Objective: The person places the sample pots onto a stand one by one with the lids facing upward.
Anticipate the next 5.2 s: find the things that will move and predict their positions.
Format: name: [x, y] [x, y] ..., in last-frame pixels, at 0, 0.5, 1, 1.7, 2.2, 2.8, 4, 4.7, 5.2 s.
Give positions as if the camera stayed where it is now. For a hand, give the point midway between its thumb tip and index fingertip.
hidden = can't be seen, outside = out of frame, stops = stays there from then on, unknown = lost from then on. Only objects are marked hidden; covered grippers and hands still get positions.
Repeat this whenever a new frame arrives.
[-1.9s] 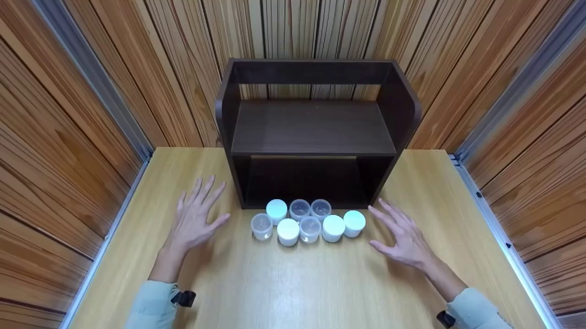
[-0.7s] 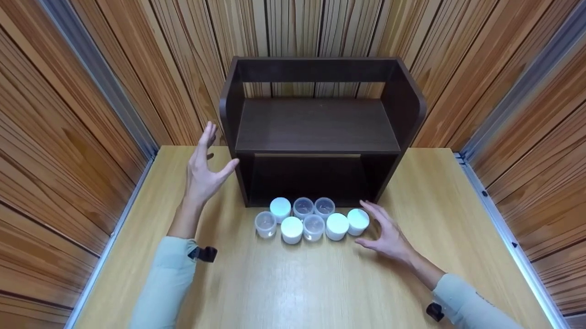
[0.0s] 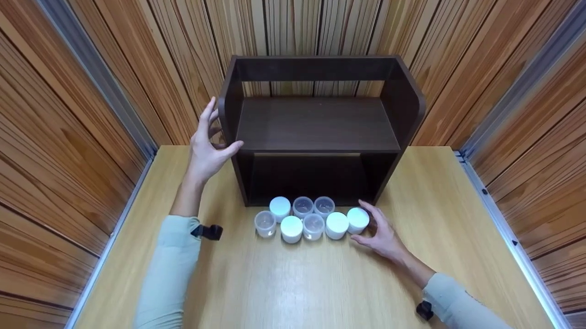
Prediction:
white sample pot: [357, 220] [356, 220] [357, 220] [360, 211] [359, 206] [354, 188] [332, 149] [302, 129] [288, 122]
right hand: [359, 221] [358, 221] [357, 222] [362, 213] [360, 209] [357, 191] [334, 150] [303, 129] [289, 120]

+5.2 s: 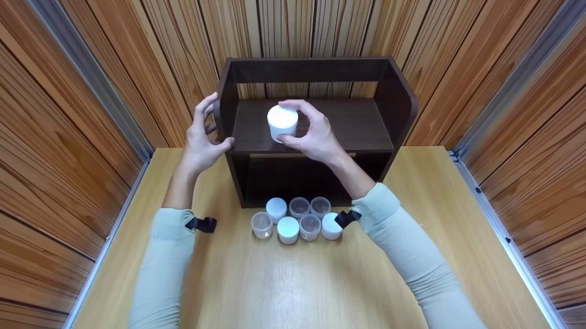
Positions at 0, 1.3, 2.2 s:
white sample pot: [283, 123] [263, 93] [260, 93]
right hand: [284, 121] [264, 90] [261, 90]

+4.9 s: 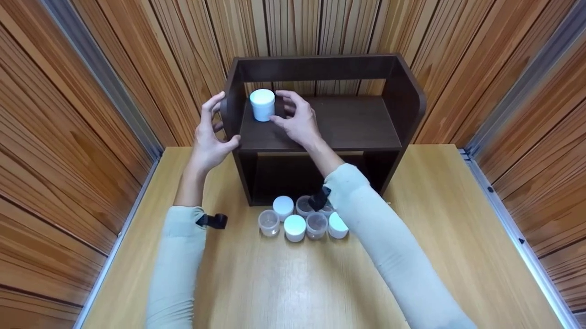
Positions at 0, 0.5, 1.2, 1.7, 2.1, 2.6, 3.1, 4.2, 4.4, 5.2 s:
right hand: [277, 106] [286, 112] [300, 129] [310, 148] [322, 165] [340, 176] [350, 194] [350, 218] [350, 222] [345, 224]

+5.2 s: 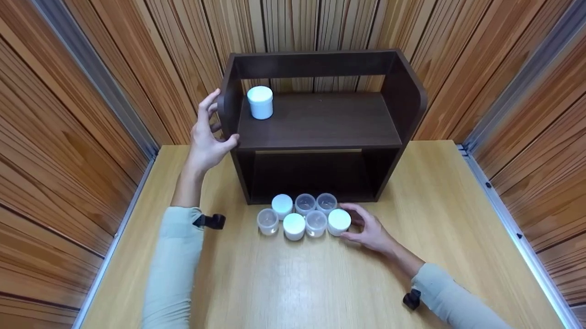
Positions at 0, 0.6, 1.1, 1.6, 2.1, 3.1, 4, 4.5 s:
white sample pot: [339, 222] [338, 223] [339, 222] [338, 222] [342, 223] [353, 210] [356, 186] [347, 172]
right hand: [344, 222] [341, 224] [341, 223] [341, 224] [345, 224] [356, 211] [361, 187] [351, 173]

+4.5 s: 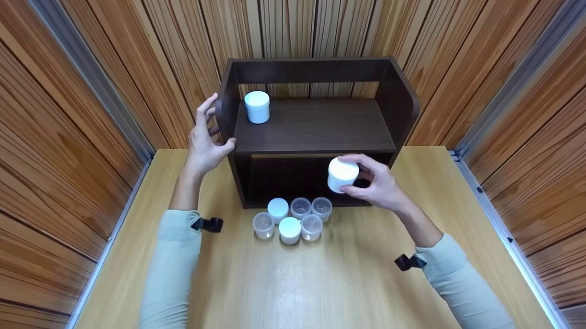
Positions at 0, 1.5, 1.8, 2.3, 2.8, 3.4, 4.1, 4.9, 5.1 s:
white sample pot: [342, 175] [301, 131] [290, 126] [275, 122] [265, 118] [258, 124] [256, 128] stops
right hand: [346, 176] [302, 131] [292, 125] [277, 121] [266, 117] [259, 123] [257, 127] stops

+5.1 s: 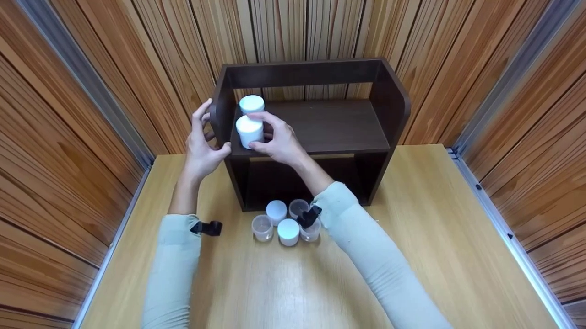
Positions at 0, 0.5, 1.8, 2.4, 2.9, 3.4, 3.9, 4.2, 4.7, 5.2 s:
clear sample pot: [310, 232] [310, 232] [310, 232] [310, 232] [310, 232] [310, 232] [310, 232] [310, 232] [316, 221] [316, 217]
clear sample pot: [317, 209] [317, 209] [317, 209] [317, 209] [317, 209] [317, 209] [317, 209] [317, 209] [329, 210] [334, 210]
right hand: [254, 131] [262, 137] [292, 165] [305, 189] [309, 211] [310, 239] [302, 248] [301, 247] [299, 243] [295, 241]

